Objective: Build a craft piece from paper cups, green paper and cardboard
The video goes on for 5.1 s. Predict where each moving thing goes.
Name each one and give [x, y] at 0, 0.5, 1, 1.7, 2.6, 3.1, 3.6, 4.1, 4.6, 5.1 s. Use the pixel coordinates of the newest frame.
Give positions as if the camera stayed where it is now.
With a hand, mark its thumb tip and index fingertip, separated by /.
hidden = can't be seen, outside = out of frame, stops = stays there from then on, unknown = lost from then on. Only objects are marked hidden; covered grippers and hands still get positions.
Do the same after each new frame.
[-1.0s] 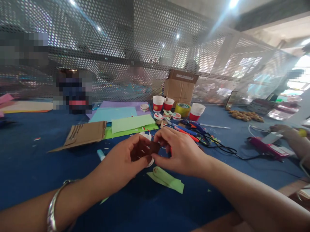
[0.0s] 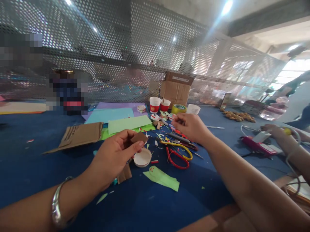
blue hot glue gun: [188, 128] [188, 128] [190, 126] [201, 103] [163, 120] [160, 124] [160, 124] [161, 125] [162, 125] [163, 126]
left hand: [148, 141]/[143, 140] [143, 136]/[137, 131] [141, 132]/[138, 132] [143, 137]/[141, 132] [140, 136]/[132, 134] [145, 137]/[134, 137] stops
right hand: [172, 123]/[174, 127] [187, 121]/[186, 123] [191, 127]/[192, 126] [200, 100]/[201, 107] [166, 133]/[176, 139] [164, 135]/[172, 139] [166, 135]/[179, 139] [166, 134]/[180, 140] [166, 135]/[183, 141] [166, 135]/[181, 139]

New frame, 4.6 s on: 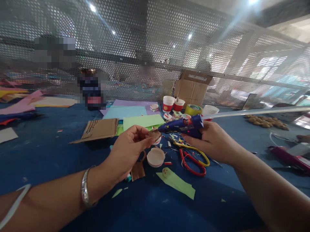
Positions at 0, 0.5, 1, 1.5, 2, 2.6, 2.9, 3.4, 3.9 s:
small brown cardboard square: [155, 135] [154, 136] [155, 136] [156, 138] [162, 144] [160, 145] [157, 138] stops
blue hot glue gun: [186, 125] [185, 126] [186, 125] [186, 125] [196, 118] [207, 130] [214, 134] stops
green paper strip with drawn face: [178, 182] [178, 182] [178, 182] [178, 182] [178, 182] [178, 182] [178, 182] [178, 182] [181, 188]
left hand: [160, 137]/[149, 134] [159, 136]/[148, 133] [160, 137]/[149, 136] [160, 138]/[149, 137] [163, 148]/[156, 143] [161, 145]/[157, 143] [159, 139]/[153, 137] stops
right hand: [183, 136]/[202, 144] [183, 136]/[199, 142] [184, 135]/[201, 142] [184, 135]/[204, 142] [191, 130]/[203, 134] [202, 126]/[211, 131] [173, 158]/[174, 155] [169, 179]/[169, 169] [173, 173]/[172, 174]

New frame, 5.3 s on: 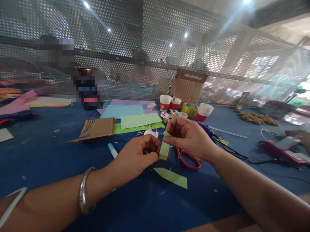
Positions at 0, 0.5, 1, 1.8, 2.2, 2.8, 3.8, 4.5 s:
small brown cardboard square: [165, 155] [165, 155] [162, 147] [158, 143] [155, 151] [161, 147] [154, 125] [163, 143]
green paper strip with drawn face: [165, 146] [165, 146] [162, 135] [159, 132] [162, 133] [167, 133] [146, 126] [150, 138]
left hand: [159, 157]/[163, 150] [165, 152]/[161, 148] [162, 142]/[157, 140] [157, 138]/[155, 130] [161, 148]/[163, 135] [163, 135]/[161, 142] [150, 129]/[143, 126] [164, 144]/[158, 142]
right hand: [163, 144]/[168, 134] [163, 143]/[168, 133] [164, 137]/[167, 124] [162, 148]/[160, 132] [162, 152]/[159, 141] [164, 145]/[165, 143] [196, 125]/[198, 127] [168, 131]/[170, 141]

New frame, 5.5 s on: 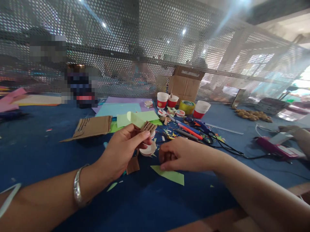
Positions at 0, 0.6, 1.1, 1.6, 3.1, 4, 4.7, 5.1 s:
blue hot glue gun: [199, 126] [199, 126] [199, 126] [200, 109] [183, 114] [179, 120] stops
green paper strip with drawn face: [135, 119] [137, 120] [138, 122] [140, 125] [135, 121] [136, 122] [135, 120] [133, 120]
left hand: [152, 130]/[149, 134] [151, 129]/[150, 136] [152, 130]/[149, 136] [152, 130]/[152, 137] [145, 125]/[144, 130] [149, 127]/[148, 131] [145, 125]/[146, 129] [144, 125]/[144, 128]
right hand: [163, 169]/[164, 166] [192, 128]/[195, 129] [200, 126]/[209, 129] [203, 110]/[201, 113] [179, 127]/[184, 129] [175, 131]/[182, 135] stops

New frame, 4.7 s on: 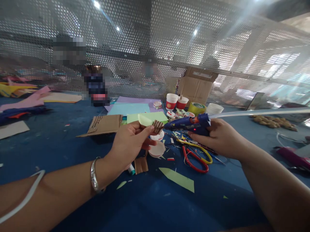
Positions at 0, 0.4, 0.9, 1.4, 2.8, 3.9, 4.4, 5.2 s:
blue hot glue gun: [192, 123] [193, 122] [193, 123] [193, 124] [193, 122] [213, 132] stops
plain pointed green paper strip: [178, 179] [178, 179] [178, 179] [178, 179] [178, 179] [178, 179] [177, 178] [169, 148]
left hand: [156, 126]/[156, 129] [155, 125]/[155, 129] [157, 127]/[156, 131] [158, 129]/[156, 134] [154, 124]/[154, 127] [156, 127]/[156, 131] [158, 127]/[157, 131] [161, 131]/[160, 129]
right hand: [187, 134]/[196, 139] [188, 135]/[194, 137] [189, 135]/[199, 140] [189, 134]/[202, 141] [189, 133]/[201, 138] [194, 125]/[199, 127] [172, 180]/[170, 168] [173, 143]/[173, 138]

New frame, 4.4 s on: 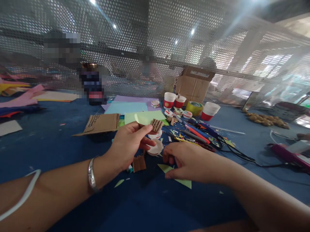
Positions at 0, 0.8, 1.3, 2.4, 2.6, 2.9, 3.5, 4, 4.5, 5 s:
small brown cardboard square: [156, 126] [158, 127] [159, 125] [163, 129] [162, 128] [163, 129] [163, 129] [163, 129] [160, 125] [163, 129]
green paper strip with drawn face: [143, 120] [143, 124] [143, 126] [146, 131] [146, 133] [144, 132] [145, 131] [144, 132] [142, 126] [148, 128]
plain pointed green paper strip: [174, 175] [166, 145] [167, 128] [171, 133] [170, 132] [170, 133] [170, 133] [171, 134] [168, 130] [168, 136]
left hand: [155, 125]/[155, 129] [158, 129]/[157, 127] [160, 128]/[160, 125] [164, 135]/[167, 129] [164, 136]/[162, 133] [165, 133]/[165, 128] [165, 131]/[165, 127] [166, 131]/[166, 131] [158, 126]/[160, 130] [165, 132]/[164, 135]
right hand: [169, 177]/[168, 165] [170, 140]/[170, 135] [173, 126]/[178, 126] [164, 134]/[169, 134] [164, 134]/[170, 134] [163, 135]/[169, 135] [164, 136]/[171, 135] [164, 137]/[170, 135] [174, 121]/[176, 126] [168, 132]/[169, 135]

